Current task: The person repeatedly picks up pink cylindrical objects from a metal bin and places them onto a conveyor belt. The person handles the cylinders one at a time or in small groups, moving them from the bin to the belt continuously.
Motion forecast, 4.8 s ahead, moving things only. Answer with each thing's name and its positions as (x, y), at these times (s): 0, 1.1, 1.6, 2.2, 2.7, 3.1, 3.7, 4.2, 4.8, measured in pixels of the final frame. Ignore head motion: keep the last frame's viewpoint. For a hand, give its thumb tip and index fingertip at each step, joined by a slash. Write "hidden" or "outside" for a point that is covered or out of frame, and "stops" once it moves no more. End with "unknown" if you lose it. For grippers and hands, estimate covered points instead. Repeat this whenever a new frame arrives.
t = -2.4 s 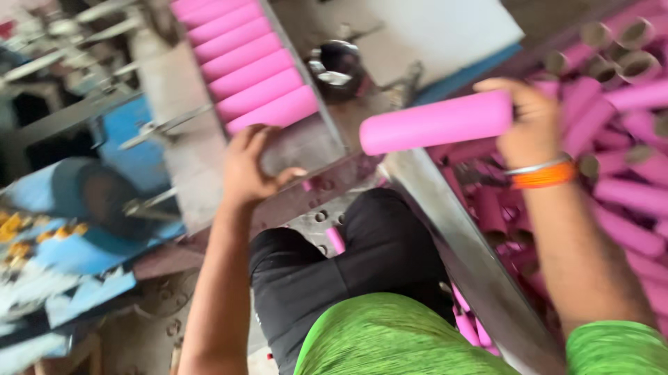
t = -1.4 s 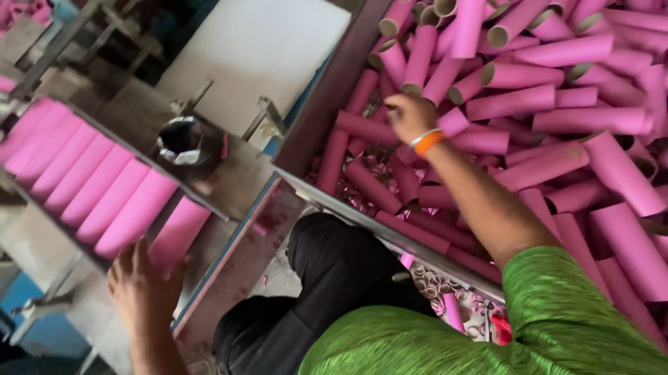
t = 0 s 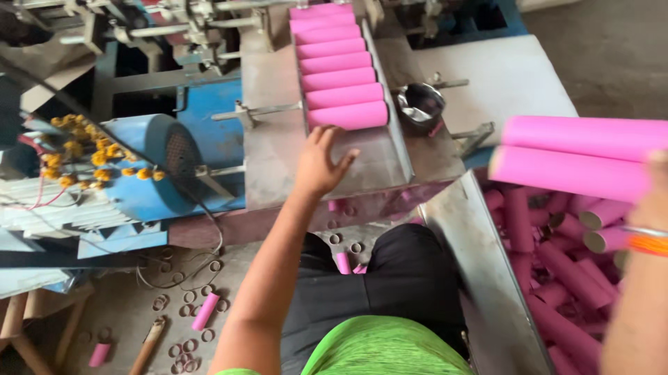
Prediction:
pair of pink cardboard tubes: (579, 156) (338, 132) (332, 120) (345, 99) (345, 99) (345, 99) (345, 99) (345, 99) hidden
pair of pink cardboard tubes: hidden hidden hidden (561, 275) (505, 161) (352, 157) (362, 137) (360, 138) (352, 114)
left hand: (357, 153)/(341, 127) (341, 155)/(327, 128) (324, 144)/(313, 126) (336, 149)/(326, 130) (349, 165)/(334, 143) (345, 192)/(339, 164) (360, 166)/(353, 134) (354, 167)/(347, 145) (362, 162)/(348, 143)
right hand: (620, 152)/(640, 141) (582, 309)/(584, 307) (566, 281)/(602, 284) (596, 295)/(601, 294) (565, 161)/(584, 141) (396, 151)/(404, 141) (546, 265)/(556, 254) (514, 215)/(522, 206) (581, 236)/(601, 232)

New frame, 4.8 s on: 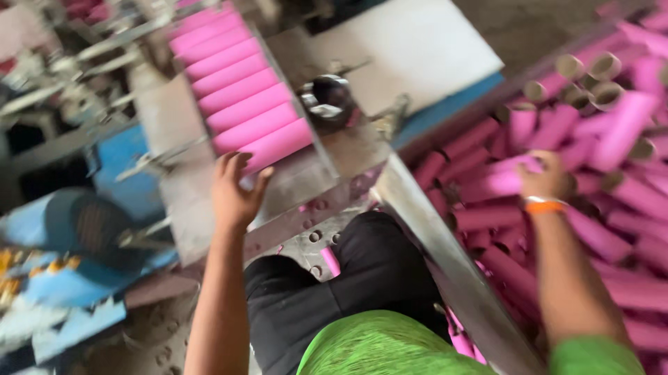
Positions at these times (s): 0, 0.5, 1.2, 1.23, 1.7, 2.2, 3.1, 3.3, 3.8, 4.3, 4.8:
pair of pink cardboard tubes: (497, 179) (307, 139) (267, 157) (269, 156) (261, 137) (250, 125) (250, 125) (250, 125) (250, 125) hidden hidden
pair of pink cardboard tubes: hidden hidden hidden hidden hidden hidden (277, 162) (276, 163) (270, 161) (271, 164) (254, 132)
left hand: (269, 169)/(250, 155) (279, 201)/(252, 166) (271, 186)/(254, 158) (269, 185)/(250, 156) (263, 174)/(246, 158) (263, 175)/(245, 158) (280, 198)/(258, 172) (271, 203)/(256, 177) (269, 184)/(253, 158) (270, 183)/(257, 165) (268, 181)/(255, 167)
right hand: (518, 160)/(534, 151) (329, 127)/(331, 96) (505, 167)/(512, 159) (514, 176)/(521, 168) (476, 187)/(471, 178) (497, 175)/(494, 168) (303, 141)/(303, 132) (346, 138)/(350, 134) (491, 211)/(492, 202) (437, 188)/(453, 174) (444, 174)/(452, 168)

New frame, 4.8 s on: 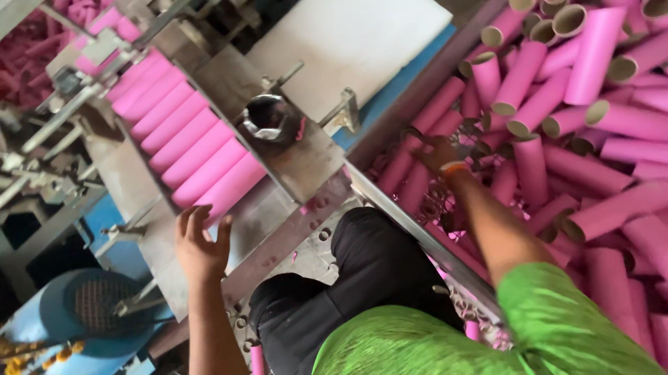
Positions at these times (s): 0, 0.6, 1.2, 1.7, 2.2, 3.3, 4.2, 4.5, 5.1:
pink cardboard tube: (398, 167) (356, 108) (232, 190) (228, 184) (201, 169) (201, 169) (201, 169) hidden hidden
pink cardboard tube: (415, 187) (414, 158) (305, 188) (249, 201) (233, 203) (219, 174) (219, 174) hidden hidden
pair of pink cardboard tubes: hidden hidden hidden hidden hidden (473, 168) (242, 199) (233, 202) (236, 197)
left hand: (228, 219)/(210, 209) (218, 216)/(197, 203) (209, 214)/(207, 208) (241, 224)/(225, 209) (223, 210)/(199, 196) (222, 209)/(203, 201) (238, 246)/(216, 225) (233, 242)/(214, 221) (235, 220)/(212, 207)
right hand: (415, 155)/(423, 147) (413, 92)/(412, 94) (284, 140)/(288, 125) (259, 180)/(255, 166) (518, 175)/(524, 169) (480, 153)/(471, 143) (290, 166)/(272, 163) (362, 158)/(354, 152) (541, 182)/(551, 169)

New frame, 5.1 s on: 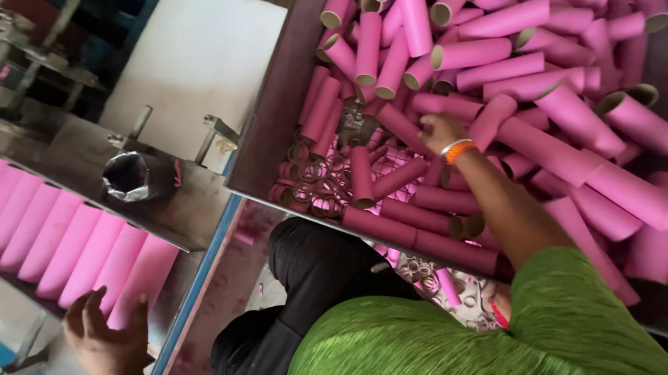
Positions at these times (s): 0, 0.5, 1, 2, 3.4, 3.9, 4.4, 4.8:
pair of pink cardboard tubes: (129, 276) (101, 265) (101, 265) (101, 265) hidden hidden hidden hidden
pair of pink cardboard tubes: hidden (387, 62) (376, 65) (160, 262) (100, 260) stops
pair of pink cardboard tubes: hidden hidden hidden hidden (451, 112) (498, 172) (475, 172) (435, 128)
left hand: (138, 300)/(102, 301) (143, 297)/(109, 295) (144, 308)/(108, 302) (169, 311)/(131, 300) unknown
right hand: (421, 133)/(424, 119) (384, 102)/(379, 85) (384, 66)/(385, 67) (190, 214)/(170, 216) (504, 112)/(501, 108) (554, 153)/(553, 145) (531, 184)/(526, 180) (471, 117)/(470, 115)

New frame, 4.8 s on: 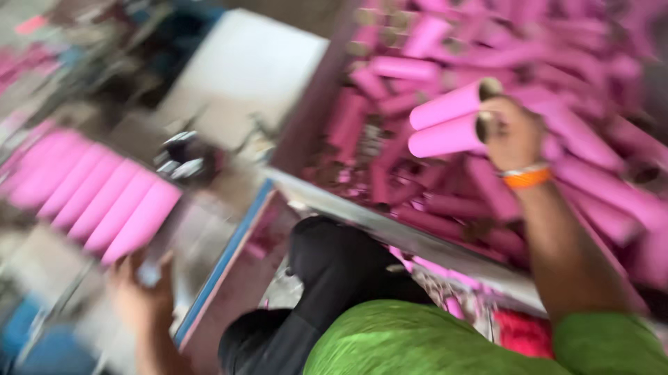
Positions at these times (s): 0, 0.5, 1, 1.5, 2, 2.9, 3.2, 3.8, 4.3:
pair of pink cardboard tubes: (452, 120) (175, 231) (157, 236) (126, 223) (126, 223) (126, 223) (126, 223) (126, 223) hidden
pair of pink cardboard tubes: hidden hidden hidden hidden hidden (428, 159) (392, 110) (164, 243) (143, 243)
left hand: (169, 254)/(143, 252) (190, 277)/(147, 258) (172, 268)/(131, 252) unknown
right hand: (485, 110)/(485, 108) (207, 186)/(179, 186) (370, 133)/(367, 124) (647, 172)/(646, 197) (428, 122)/(423, 120) (446, 134)/(455, 122) (415, 81)/(418, 69) (175, 204)/(178, 197) (398, 121)/(399, 118)

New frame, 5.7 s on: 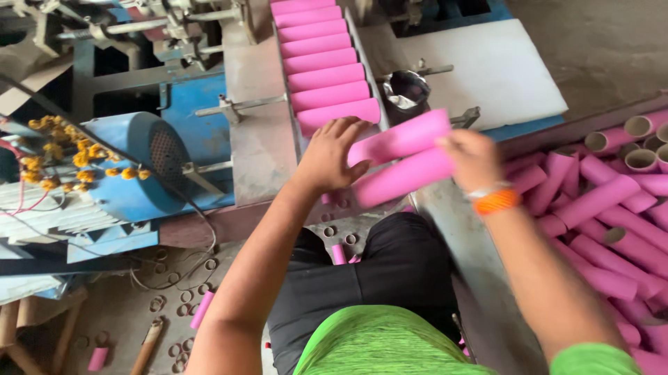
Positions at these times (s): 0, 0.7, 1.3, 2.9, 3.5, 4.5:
pink cardboard tube: (399, 140) (345, 134) (327, 106) hidden hidden hidden
pink cardboard tube: (407, 177) (408, 65) (362, 122) (334, 114) (334, 114) hidden
pair of pink cardboard tubes: hidden hidden hidden hidden (520, 142) (354, 123)
left hand: (367, 165)/(366, 124) (320, 141)/(327, 129) (353, 159)/(345, 120) (319, 137)/(308, 118) (349, 156)/(329, 121) (353, 147)/(338, 116)
right hand: (440, 144)/(442, 147) (423, 42)/(415, 22) (390, 103)/(390, 85) (483, 189)/(477, 173) (557, 126)/(576, 109) (539, 250)/(550, 230)

